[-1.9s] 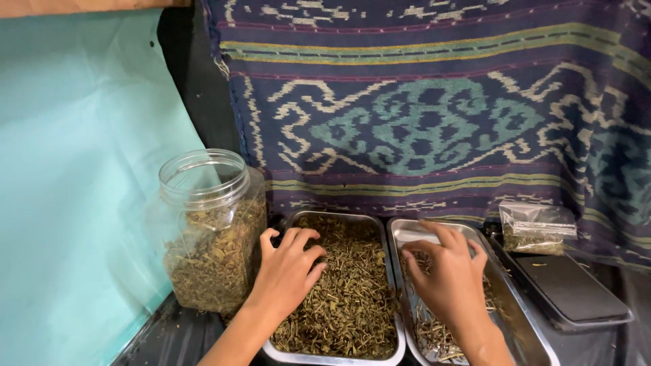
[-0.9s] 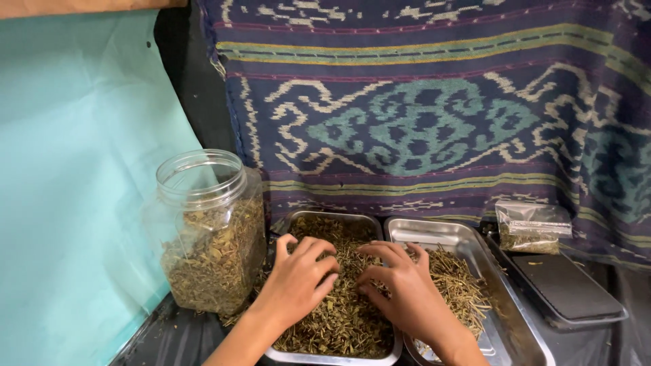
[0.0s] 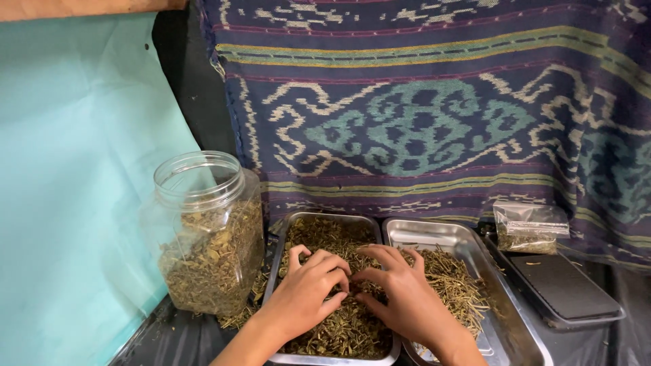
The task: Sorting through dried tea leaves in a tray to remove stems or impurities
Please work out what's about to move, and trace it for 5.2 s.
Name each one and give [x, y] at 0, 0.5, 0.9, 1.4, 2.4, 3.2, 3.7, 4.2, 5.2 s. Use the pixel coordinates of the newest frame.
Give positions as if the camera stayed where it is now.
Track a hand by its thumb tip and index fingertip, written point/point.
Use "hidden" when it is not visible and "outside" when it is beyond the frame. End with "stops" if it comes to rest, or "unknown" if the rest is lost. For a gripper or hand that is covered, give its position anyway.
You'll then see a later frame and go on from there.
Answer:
pinch of dried tea leaves: hidden [352, 287] [352, 286] [344, 264] hidden hidden hidden hidden hidden
left hand: [347, 296]/[345, 291] [349, 290]/[347, 286] [349, 289]/[349, 284] [342, 270]/[343, 265] [258, 185]/[260, 186] [339, 287]/[325, 279] [336, 275]/[332, 273] [202, 181]/[206, 189] [341, 298]/[338, 292]

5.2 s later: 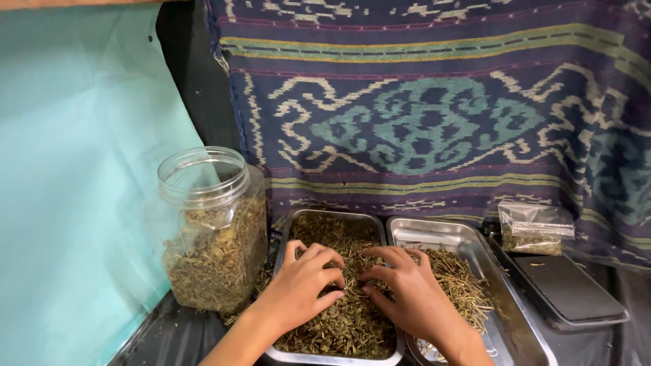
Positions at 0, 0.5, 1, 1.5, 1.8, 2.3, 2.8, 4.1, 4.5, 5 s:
pinch of dried tea leaves: hidden hidden hidden [346, 293] [346, 286] [234, 179] hidden hidden hidden hidden
left hand: [343, 296]/[340, 290] [341, 285]/[341, 281] [353, 310]/[339, 299] [345, 298]/[340, 293] [344, 288]/[344, 282] [227, 177]/[227, 183] [216, 166]/[219, 177] [329, 273]/[325, 265] [330, 270]/[330, 272] [345, 280]/[344, 276]
right hand: [365, 294]/[359, 281] [353, 305]/[351, 293] [359, 296]/[358, 292] [359, 298]/[357, 291] [359, 297]/[358, 289] [355, 303]/[351, 290] [354, 304]/[352, 291] [356, 301]/[354, 290] [358, 295]/[357, 287] [368, 284]/[365, 279]

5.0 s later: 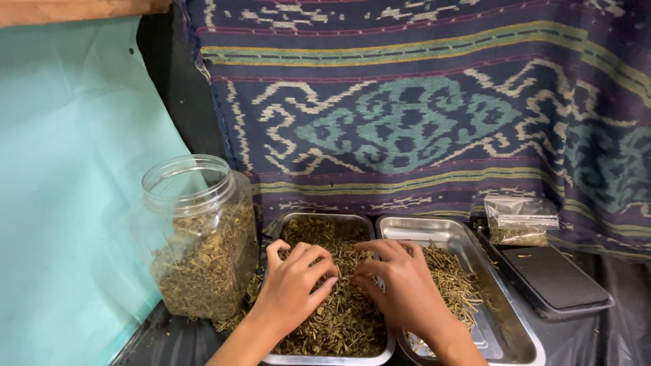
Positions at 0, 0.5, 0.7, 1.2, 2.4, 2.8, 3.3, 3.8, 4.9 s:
left hand: [335, 280]/[333, 277] [333, 282]/[332, 273] [336, 285]/[333, 276] [338, 283]/[335, 279] [324, 285]/[334, 271] [336, 287]/[339, 273] [332, 286]/[331, 276] [331, 294]/[340, 276] [333, 297]/[330, 295]
right hand: [357, 282]/[354, 278] [388, 258]/[391, 247] [372, 270]/[372, 260] [349, 291]/[347, 279] [359, 290]/[352, 284] [351, 292]/[346, 285] [364, 269]/[361, 262] [361, 274]/[357, 267] [357, 280]/[354, 273]

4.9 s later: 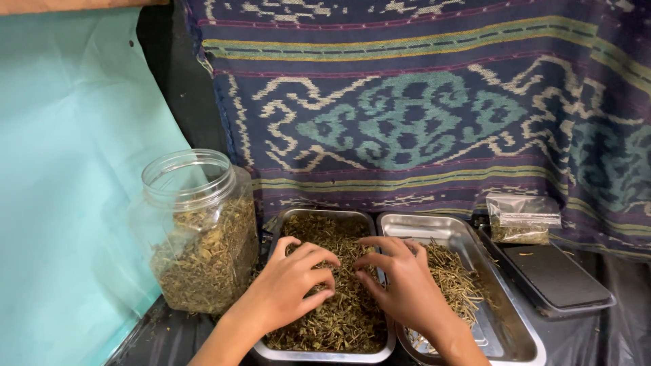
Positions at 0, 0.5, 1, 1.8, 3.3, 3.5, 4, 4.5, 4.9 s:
left hand: [333, 293]/[330, 291] [336, 285]/[334, 277] [321, 277]/[318, 276] [307, 319]/[296, 293] [328, 291]/[325, 281] [330, 287]/[329, 275] [335, 286]/[335, 282] [332, 278]/[332, 272] [326, 277]/[324, 274]
right hand: [358, 277]/[354, 269] [355, 281]/[351, 277] [377, 266]/[382, 263] [350, 286]/[352, 277] [349, 299]/[347, 289] [348, 296]/[349, 286] [346, 293]/[345, 283] [352, 281]/[348, 273] [396, 255]/[403, 250]

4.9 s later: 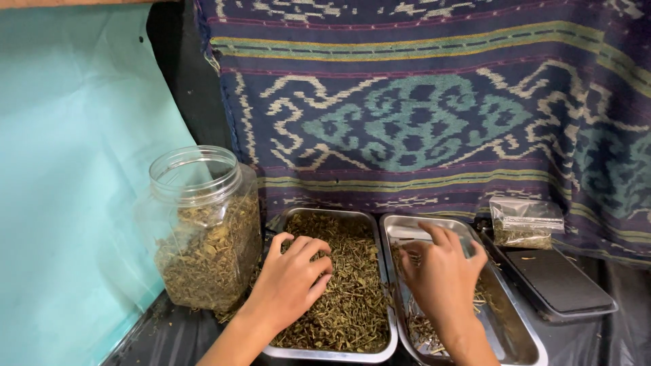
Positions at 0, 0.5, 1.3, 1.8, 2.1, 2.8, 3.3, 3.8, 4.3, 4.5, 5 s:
dried tea stem with leaf: hidden hidden hidden hidden hidden [346, 279] [380, 254] hidden hidden hidden hidden
left hand: [330, 276]/[328, 273] [333, 278]/[333, 273] [341, 281]/[339, 275] [327, 276]/[326, 276] [331, 280]/[328, 280] [336, 281]/[336, 277] [333, 276]/[332, 273] [339, 280]/[339, 276] [344, 283]/[344, 279] [335, 277]/[335, 271] [335, 279]/[333, 276]
right hand: [401, 256]/[408, 251] [351, 298]/[354, 291] [354, 287]/[353, 282] [378, 266]/[382, 265] [354, 289]/[354, 281] [355, 285]/[355, 283] [383, 265]/[381, 257] [355, 288]/[353, 270] [354, 290]/[354, 285] [383, 269]/[380, 263] [383, 271]/[375, 244]

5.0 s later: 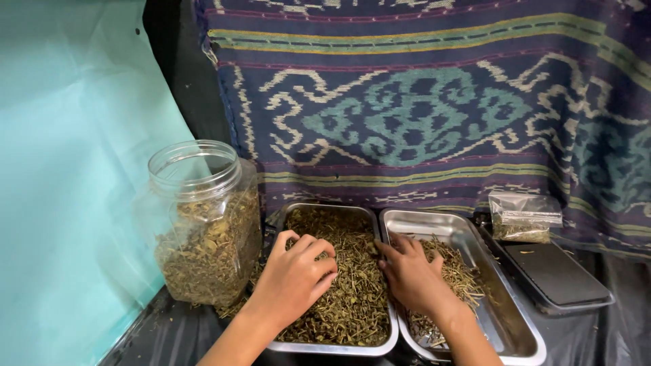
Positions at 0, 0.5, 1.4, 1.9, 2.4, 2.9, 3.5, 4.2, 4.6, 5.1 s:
small dried tea sprig: hidden hidden [346, 267] [339, 266] [335, 259] [346, 263] [330, 236] hidden hidden hidden
left hand: [334, 275]/[333, 272] [335, 276]/[333, 272] [345, 280]/[342, 263] [338, 270]/[336, 264] [334, 263]/[333, 257] [353, 280]/[341, 260] [329, 242]/[329, 229] [274, 194]/[267, 202] [266, 284]/[281, 265] [269, 278]/[281, 266]
right hand: [382, 266]/[374, 240] [372, 269]/[365, 262] [353, 270]/[350, 268] [356, 276]/[351, 256] [347, 270]/[344, 261] [348, 267]/[349, 261] [355, 261]/[354, 256] [358, 264]/[356, 258] [355, 268]/[353, 263] [354, 274]/[350, 267]

